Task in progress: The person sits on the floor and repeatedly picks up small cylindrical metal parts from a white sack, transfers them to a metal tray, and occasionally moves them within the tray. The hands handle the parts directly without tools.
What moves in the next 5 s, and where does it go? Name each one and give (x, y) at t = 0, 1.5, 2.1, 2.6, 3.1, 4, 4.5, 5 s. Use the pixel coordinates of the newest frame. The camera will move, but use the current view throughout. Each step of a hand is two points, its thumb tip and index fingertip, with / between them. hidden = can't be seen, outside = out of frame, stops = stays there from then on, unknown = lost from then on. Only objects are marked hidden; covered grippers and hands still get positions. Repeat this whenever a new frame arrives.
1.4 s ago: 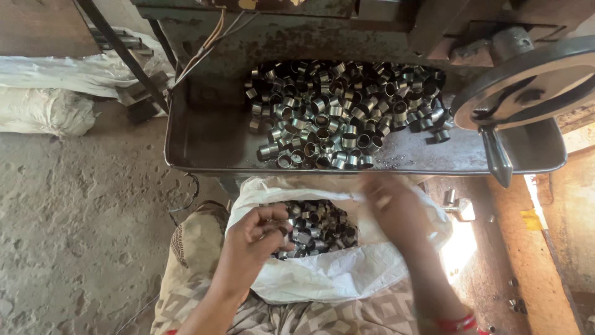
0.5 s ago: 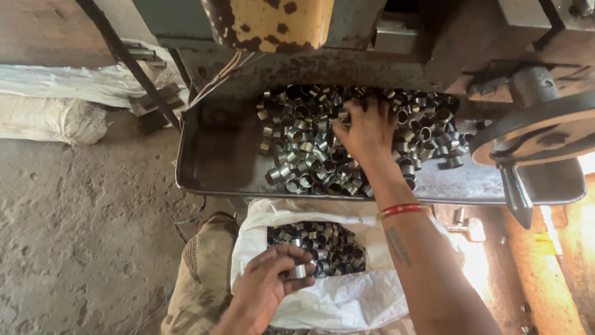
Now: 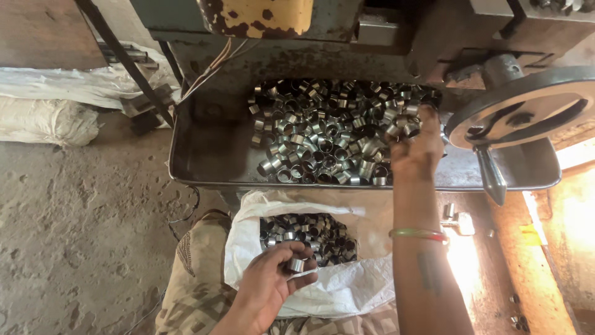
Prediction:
single steel ring: (296, 265) (302, 329) (304, 327) (299, 321) (299, 328) (280, 303) (273, 299) (276, 304)
handful of steel rings: (405, 128) (374, 307) (374, 319) (374, 319) (383, 317) (384, 323) (380, 324) (378, 326)
left hand: (285, 253)/(301, 250) (298, 296)/(322, 285) (306, 295)/(329, 288) (293, 289)/(317, 275) (295, 296)/(320, 286) (273, 275)/(299, 270) (270, 269)/(294, 263) (279, 270)/(293, 265)
right hand: (423, 112)/(426, 112) (393, 283)/(364, 277) (391, 295)/(360, 289) (394, 299)/(363, 289) (406, 295)/(373, 285) (407, 300)/(371, 291) (403, 300)/(366, 292) (400, 303)/(365, 295)

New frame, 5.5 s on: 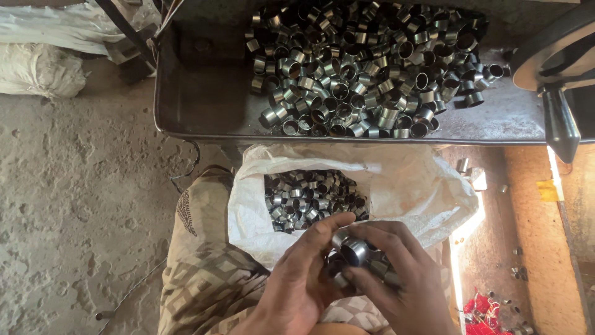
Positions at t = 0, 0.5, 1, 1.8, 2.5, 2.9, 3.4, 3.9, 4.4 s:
handful of steel rings: (358, 260) (367, 264) (410, 258) (388, 268) (381, 259) (380, 263) (361, 247) (338, 216) hidden
handful of steel rings: hidden hidden hidden (278, 109) (290, 188) (314, 216) hidden hidden hidden
left hand: (323, 225)/(349, 221) (340, 246)/(359, 233) (296, 208)/(336, 210) (292, 127)/(277, 96) (272, 166)/(300, 162) (303, 197)/(307, 197) (361, 252)/(348, 213) (325, 129)/(300, 83) (269, 109)/(269, 76)
right hand: (349, 271)/(357, 230) (357, 278)/(361, 238) (430, 242)/(398, 231) (401, 236)/(371, 235) (388, 242)/(368, 229) (387, 243)/(367, 235) (376, 226)/(349, 219) (364, 212)/(372, 176) (390, 126)/(430, 88)

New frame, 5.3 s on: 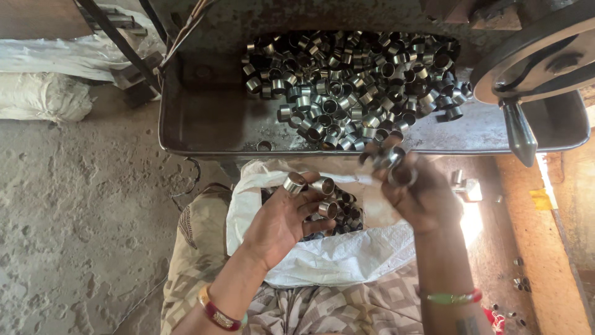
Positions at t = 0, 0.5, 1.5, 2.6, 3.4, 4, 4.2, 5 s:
handful of steel rings: (314, 193) (306, 217) hidden hidden hidden hidden hidden hidden
handful of steel rings: (390, 163) (369, 211) hidden hidden hidden hidden hidden hidden
handful of steel rings: hidden hidden hidden hidden (379, 111) (380, 119) (340, 183) (331, 212)
left hand: (286, 182)/(315, 178) (302, 215)/(296, 210) (299, 140)/(299, 113) (297, 169)/(318, 173) (301, 213)/(287, 190) (299, 177)/(320, 182) (299, 164)/(326, 166) (314, 188)/(332, 185)
right hand: (407, 152)/(392, 148) (389, 203)/(367, 191) (403, 149)/(411, 134) (349, 160)/(341, 152) (344, 137)/(377, 91) (392, 98)/(381, 96) (342, 158)/(335, 154) (332, 195)/(326, 158)

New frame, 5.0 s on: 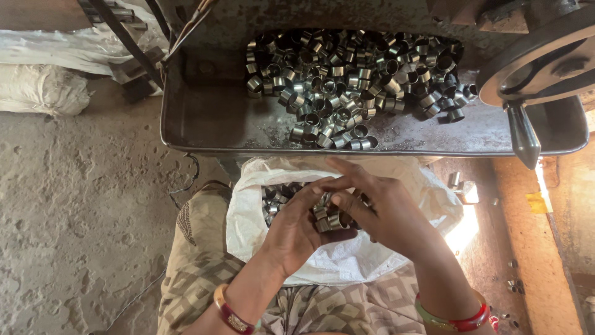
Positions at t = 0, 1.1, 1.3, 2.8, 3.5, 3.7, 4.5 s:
handful of steel rings: hidden (395, 127) (403, 121) (352, 234) (343, 238) (347, 238) (341, 219)
left hand: (316, 188)/(333, 186) (298, 140)/(311, 112) (303, 121)/(300, 106) (342, 234)/(333, 197) (319, 138)/(312, 122) (308, 133)/(312, 121) (317, 221)/(319, 200)
right hand: (335, 195)/(328, 158) (387, 129)/(387, 120) (405, 116)/(403, 113) (360, 215)/(336, 206) (352, 223)/(329, 223) (355, 222)/(333, 219) (344, 214)/(334, 201)

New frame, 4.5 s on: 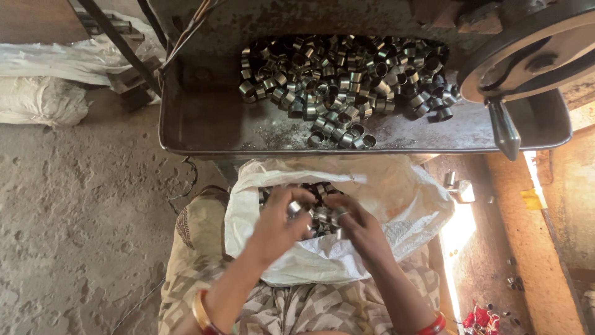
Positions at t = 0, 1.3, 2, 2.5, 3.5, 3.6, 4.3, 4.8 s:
few steel rings: (296, 210) (287, 228) (306, 215) (307, 234) hidden hidden hidden hidden
handful of steel rings: hidden (421, 100) (377, 165) (350, 212) (350, 232) (349, 233) (375, 232) (345, 241)
single steel ring: hidden hidden hidden hidden (321, 222) (314, 217) (291, 273) (295, 246)
left hand: (313, 220)/(314, 199) (291, 221)/(298, 218) (302, 196)/(321, 186) (308, 203)/(324, 201) (330, 231)/(325, 216) (326, 222)/(320, 204) (292, 279)/(281, 277) (336, 243)/(321, 242)
right hand: (340, 213)/(330, 201) (399, 111)/(435, 77) (386, 157)/(371, 147) (344, 214)/(340, 200) (356, 218)/(344, 220) (357, 218)/(346, 221) (396, 208)/(368, 217) (365, 218)/(332, 225)

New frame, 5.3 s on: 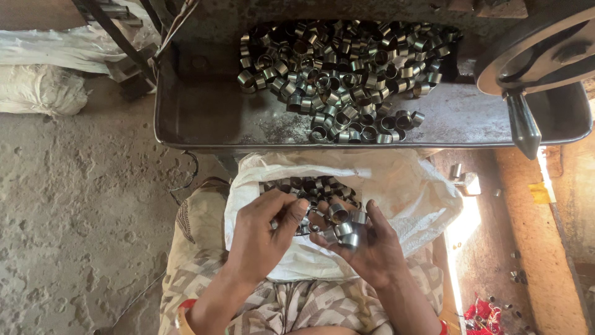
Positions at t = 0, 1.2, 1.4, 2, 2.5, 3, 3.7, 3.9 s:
handful of steel rings: hidden (404, 117) (419, 115) (346, 187) (339, 214) (339, 204) (334, 209) (337, 209)
left hand: (305, 203)/(297, 206) (305, 123)/(308, 86) (296, 122)/(300, 90) (317, 148)/(318, 122) (292, 112)/(299, 89) (326, 156)/(328, 134) (304, 122)/(309, 101) (305, 121)/(300, 115)
right hand: (372, 201)/(335, 204) (392, 130)/(401, 109) (416, 109)/(416, 101) (372, 167)/(343, 172) (344, 190)/(330, 199) (356, 185)/(326, 188) (367, 181)/(326, 187) (368, 181)/(329, 187)

